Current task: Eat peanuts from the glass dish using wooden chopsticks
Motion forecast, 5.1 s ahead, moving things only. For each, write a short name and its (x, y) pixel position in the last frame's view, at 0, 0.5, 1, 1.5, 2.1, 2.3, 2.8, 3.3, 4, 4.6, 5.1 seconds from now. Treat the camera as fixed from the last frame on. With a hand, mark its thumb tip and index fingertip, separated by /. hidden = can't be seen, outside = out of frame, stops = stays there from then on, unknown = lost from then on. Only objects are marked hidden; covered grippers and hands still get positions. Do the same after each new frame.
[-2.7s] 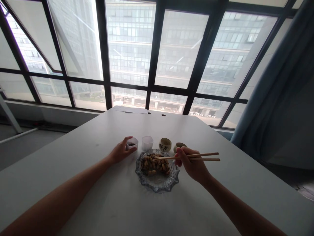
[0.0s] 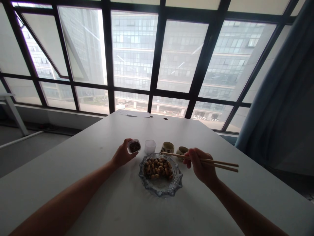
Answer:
pair of wooden chopsticks: (199, 161) (179, 156) (179, 155) (193, 158) (187, 166) (188, 165) (187, 168) (187, 168) (196, 165) (201, 151) (206, 147)
small translucent plastic cup: (134, 146) (135, 148) (135, 148) (135, 148) (136, 148) (137, 148) (137, 148) (136, 148) (136, 148) (136, 146) (142, 146)
left hand: (136, 152)/(132, 141) (138, 153)/(134, 142) (138, 154)/(135, 142) (138, 154)/(135, 143) (139, 154)/(135, 143) (139, 154)/(135, 143) (139, 154)/(136, 143) (139, 154)/(136, 143) (138, 154)/(136, 143) (138, 149)/(133, 138) (153, 149)/(154, 137)
right hand: (189, 149)/(186, 159) (168, 146)/(166, 156) (171, 146)/(171, 159) (184, 150)/(182, 160) (175, 161)/(176, 171) (176, 160)/(177, 170) (175, 161)/(177, 173) (175, 161)/(177, 173) (184, 156)/(182, 164) (197, 142)/(191, 150) (203, 138)/(196, 146)

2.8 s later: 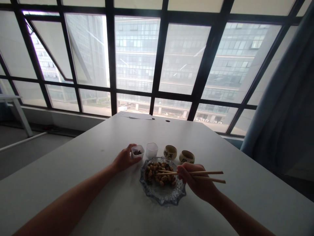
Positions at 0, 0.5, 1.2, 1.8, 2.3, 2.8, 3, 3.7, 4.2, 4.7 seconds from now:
pair of wooden chopsticks: (191, 174) (191, 175) (201, 172) (207, 157) (212, 153) (218, 151) (221, 150) (213, 155) (199, 169) (198, 163)
left hand: (140, 157)/(137, 146) (140, 158)/(137, 146) (140, 158)/(138, 146) (139, 153)/(135, 141) (154, 152)/(156, 140) (166, 152)/(163, 139) (173, 157)/(171, 144) (172, 161)/(174, 147) (172, 159)/(171, 145) (142, 141)/(140, 140)
right hand: (178, 167)/(181, 180) (179, 167)/(180, 179) (188, 161)/(186, 170) (202, 147)/(195, 155) (208, 143)/(200, 151) (215, 141)/(206, 148) (218, 140)/(209, 147) (206, 146)/(202, 155) (192, 157)/(191, 171) (191, 154)/(189, 165)

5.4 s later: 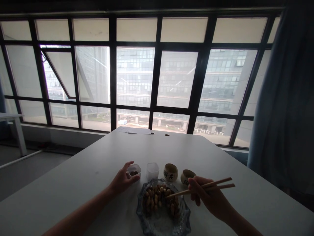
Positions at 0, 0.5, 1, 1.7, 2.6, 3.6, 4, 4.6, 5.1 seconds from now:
pair of wooden chopsticks: (199, 189) (206, 195) (206, 193) (206, 189) (203, 195) (208, 201) (208, 180) (213, 183) (203, 182)
small translucent plastic cup: (134, 172) (134, 173) (134, 173) (134, 176) (135, 178) (135, 179) (135, 179) (134, 179) (130, 178)
left hand: (139, 175)/(134, 163) (139, 177)/(136, 165) (140, 177)/(136, 166) (139, 178)/(136, 166) (140, 179)/(136, 166) (140, 180)/(136, 166) (140, 180)/(136, 166) (140, 180)/(136, 166) (139, 182)/(137, 167)
right hand: (188, 179)/(190, 193) (189, 189)/(198, 203) unknown

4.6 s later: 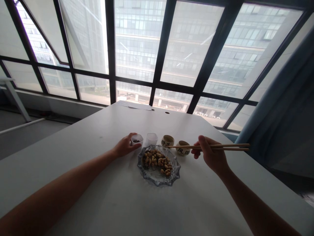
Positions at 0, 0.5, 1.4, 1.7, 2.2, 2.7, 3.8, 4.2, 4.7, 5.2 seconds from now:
pair of wooden chopsticks: (207, 147) (200, 146) (190, 151) (186, 155) (180, 168) (179, 184) (186, 157) (191, 147) (195, 160) (198, 156)
right hand: (199, 136)/(195, 146) (192, 133)/(188, 143) (180, 144)/(184, 156) (176, 146)/(178, 158) (164, 163)/(171, 176) (158, 178)/(169, 187) (177, 150)/(177, 161) (190, 137)/(185, 146) (180, 152)/(180, 161) (183, 149)/(183, 159)

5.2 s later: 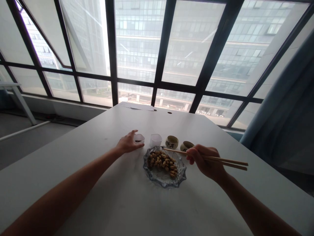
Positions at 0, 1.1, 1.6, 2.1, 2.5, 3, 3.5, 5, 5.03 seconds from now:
pair of wooden chopsticks: (205, 157) (186, 142) (191, 154) (191, 161) (186, 165) (189, 162) (187, 143) (198, 174) (198, 174)
left hand: (143, 144)/(138, 131) (159, 144)/(162, 127) (159, 144)/(158, 130) (143, 141)/(139, 132) (142, 143)/(138, 133) (143, 143)/(139, 133) (141, 147)/(142, 134) stops
right hand: (189, 150)/(189, 160) (178, 138)/(178, 145) (182, 144)/(182, 157) (181, 152)/(182, 165) (173, 161)/(178, 173) (181, 153)/(180, 166) (179, 135)/(177, 142) (192, 164)/(191, 175) (191, 164)/(191, 175)

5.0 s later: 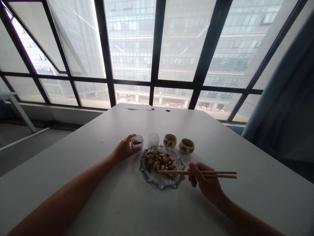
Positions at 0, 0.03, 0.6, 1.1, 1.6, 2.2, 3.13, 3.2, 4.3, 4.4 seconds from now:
pair of wooden chopsticks: (196, 173) (196, 173) (195, 170) (201, 165) (202, 173) (202, 166) (207, 165) (207, 163) (165, 141) (168, 141)
right hand: (189, 164)/(190, 175) (188, 164)/(190, 175) (191, 161)/(187, 168) (197, 155)/(192, 167) (187, 172)/(191, 182) (190, 160)/(190, 169) (195, 159)/(193, 165) (195, 157)/(193, 164) (160, 134)/(159, 142) (164, 133)/(161, 141)

